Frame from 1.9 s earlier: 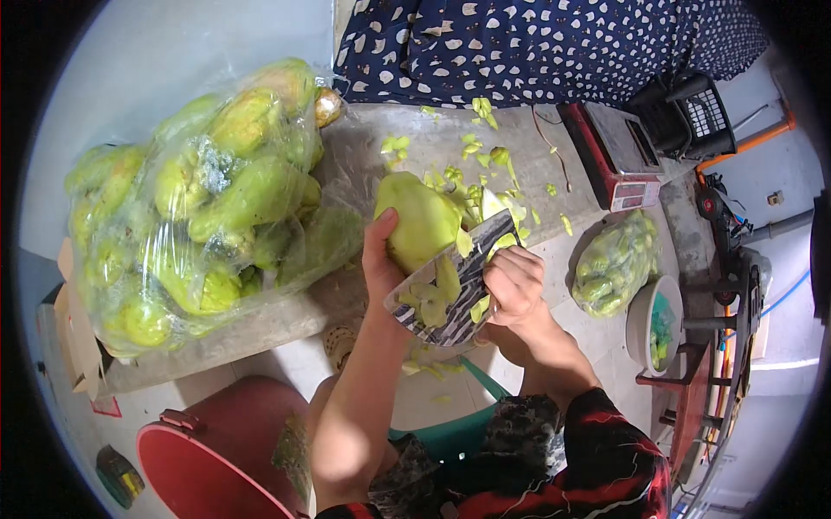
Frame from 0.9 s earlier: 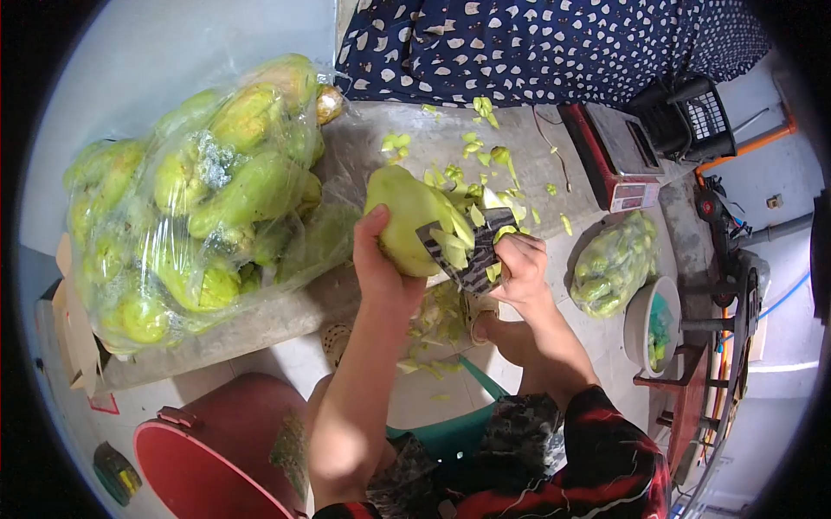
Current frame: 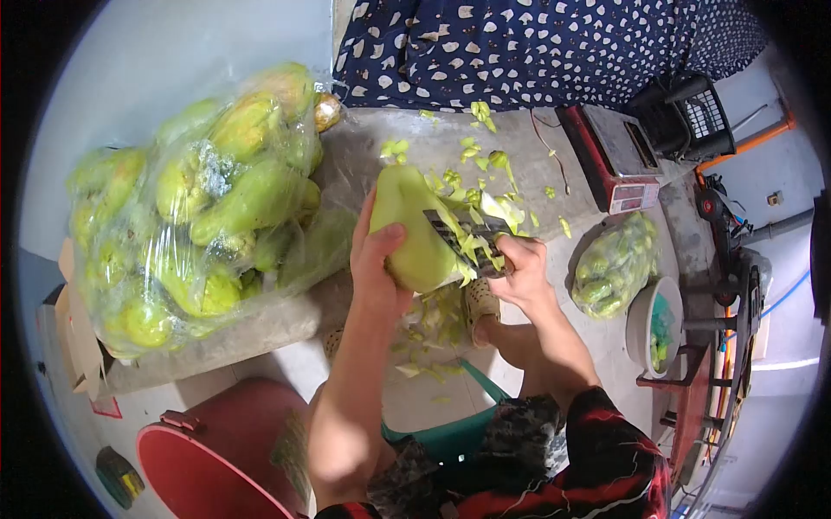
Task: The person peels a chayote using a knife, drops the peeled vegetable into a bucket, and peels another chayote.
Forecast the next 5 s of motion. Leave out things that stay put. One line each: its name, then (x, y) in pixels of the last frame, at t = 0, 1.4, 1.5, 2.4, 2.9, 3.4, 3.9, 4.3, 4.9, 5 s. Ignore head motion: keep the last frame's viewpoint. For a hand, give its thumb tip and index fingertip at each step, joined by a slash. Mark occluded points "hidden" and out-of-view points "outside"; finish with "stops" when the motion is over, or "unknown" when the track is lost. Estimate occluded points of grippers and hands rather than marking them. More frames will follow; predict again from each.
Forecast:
green chayote: (414, 228) (416, 225) (408, 227) (430, 235) (434, 238) (411, 221) (418, 228) (423, 231) (431, 231) (430, 233)
broad cleaver knife: (469, 240) (453, 274) (464, 245) (481, 253) (479, 211) (469, 252) (472, 232) (474, 241) (478, 265) (474, 264)
left hand: (399, 232)/(398, 178) (392, 219)/(424, 193) (392, 219)/(413, 194) (422, 238)/(430, 189) (419, 238)/(430, 193) (377, 211)/(403, 192) (402, 217)/(411, 189) (412, 223)/(418, 185) (418, 232)/(425, 188) (419, 228)/(423, 188)
right hand: (486, 269)/(505, 261) (457, 292)/(496, 278) (475, 263)/(499, 264) (492, 265)/(519, 272) (494, 236)/(504, 238) (469, 264)/(501, 267) (483, 253)/(505, 259) (485, 258)/(507, 263) (487, 278)/(515, 280) (488, 275)/(514, 276)

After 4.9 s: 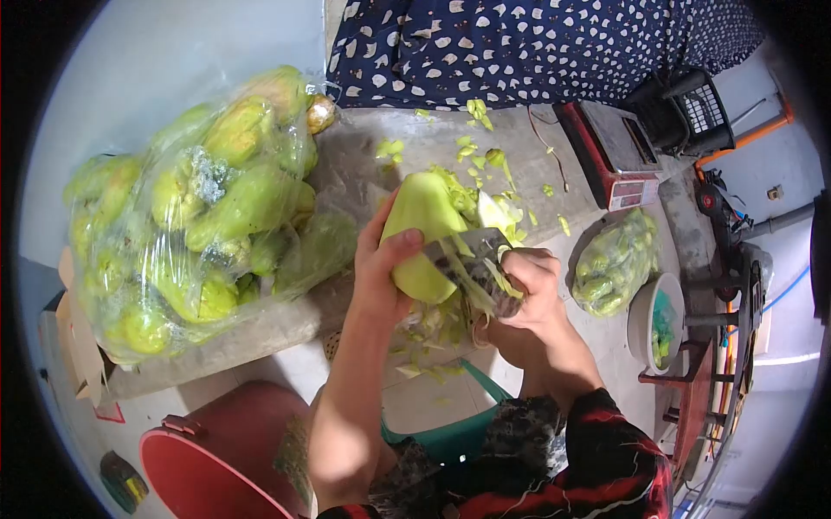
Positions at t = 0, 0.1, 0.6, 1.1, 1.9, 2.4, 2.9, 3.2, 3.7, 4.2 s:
green chayote: (425, 234) (425, 235) (429, 236) (406, 222) (403, 225) (421, 234) (436, 245) (410, 224) (406, 225) (408, 219)
broad cleaver knife: (474, 267) (470, 265) (485, 205) (446, 281) (461, 249) (469, 265) (477, 210) (472, 214) (440, 286) (452, 279)
left hand: (411, 235)/(419, 189) (412, 231)/(417, 189) (397, 222)/(422, 193) (377, 209)/(405, 196) (388, 220)/(398, 186) (411, 239)/(414, 187) (428, 242)/(426, 191) (360, 206)/(399, 188) (380, 211)/(403, 201) (395, 220)/(411, 192)
right hand: (483, 280)/(512, 282) (485, 277)/(511, 277) (498, 234)/(507, 242) (457, 301)/(492, 286) (475, 264)/(497, 271) (482, 282)/(504, 279) (492, 235)/(500, 239) (487, 242)/(499, 247) (461, 298)/(482, 285) (459, 292)/(497, 283)

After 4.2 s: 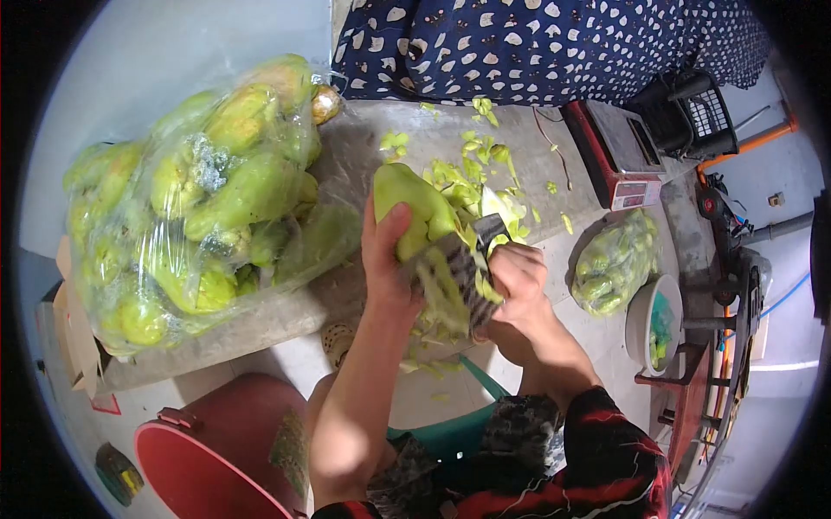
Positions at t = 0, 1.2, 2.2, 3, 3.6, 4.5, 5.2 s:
green chayote: (414, 211) (431, 227) (410, 217) (402, 214) (405, 219) (391, 218) (395, 217)
broad cleaver knife: (457, 274) (474, 228) (439, 286) (478, 215) (462, 212) (431, 280) (456, 237)
left hand: (402, 212)/(417, 184) (415, 241)/(425, 169) (368, 198)/(395, 186) (376, 198)/(369, 171) (381, 202)/(374, 175) (356, 200)/(384, 190) (351, 208)/(382, 190)
right hand: (464, 287)/(502, 278) (490, 247)/(507, 258) (463, 294)/(485, 284) (484, 245)/(504, 243) (474, 237)/(493, 243) (453, 289)/(478, 283) (462, 261)/(490, 261)

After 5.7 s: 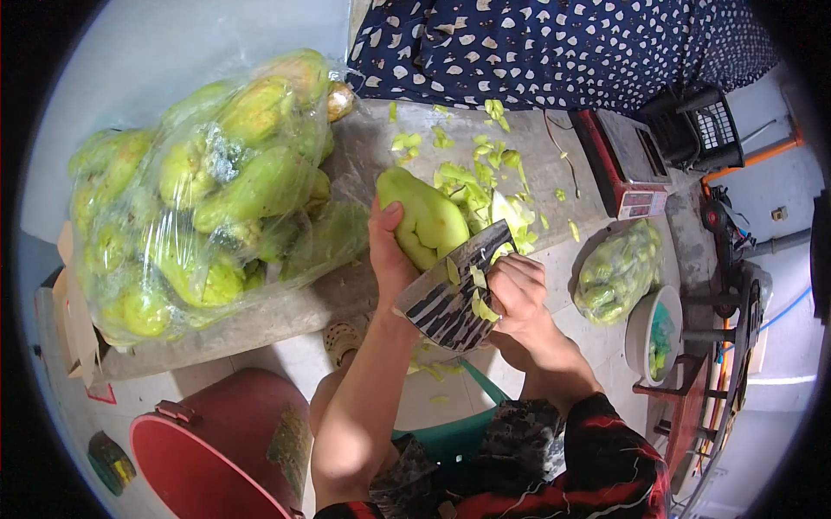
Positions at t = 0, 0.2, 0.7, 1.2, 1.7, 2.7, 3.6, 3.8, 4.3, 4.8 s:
green chayote: (425, 219) (414, 217) (425, 214) (447, 222) (461, 241) (430, 219) (417, 209) (416, 214) (428, 215) (449, 228)
broad cleaver knife: (454, 288) (472, 240) (473, 252) (484, 270) (498, 199) (457, 281) (467, 265) (479, 235) (483, 251) (490, 250)
left hand: (396, 208)/(412, 185) (375, 204)/(407, 185) (403, 209)/(420, 170) (435, 226)/(440, 178) (447, 245)/(460, 182) (392, 201)/(433, 192) (379, 201)/(412, 182) (376, 199)/(409, 178) (402, 208)/(415, 164) (433, 225)/(438, 172)
right hand: (474, 294)/(499, 291) (478, 261)/(502, 263) (490, 271)/(510, 270) (492, 288)/(523, 284) (505, 228)/(514, 235) (480, 282)/(499, 279) (488, 275)/(514, 277) (492, 256)/(512, 261) (496, 267)/(518, 270) (502, 271)/(523, 268)

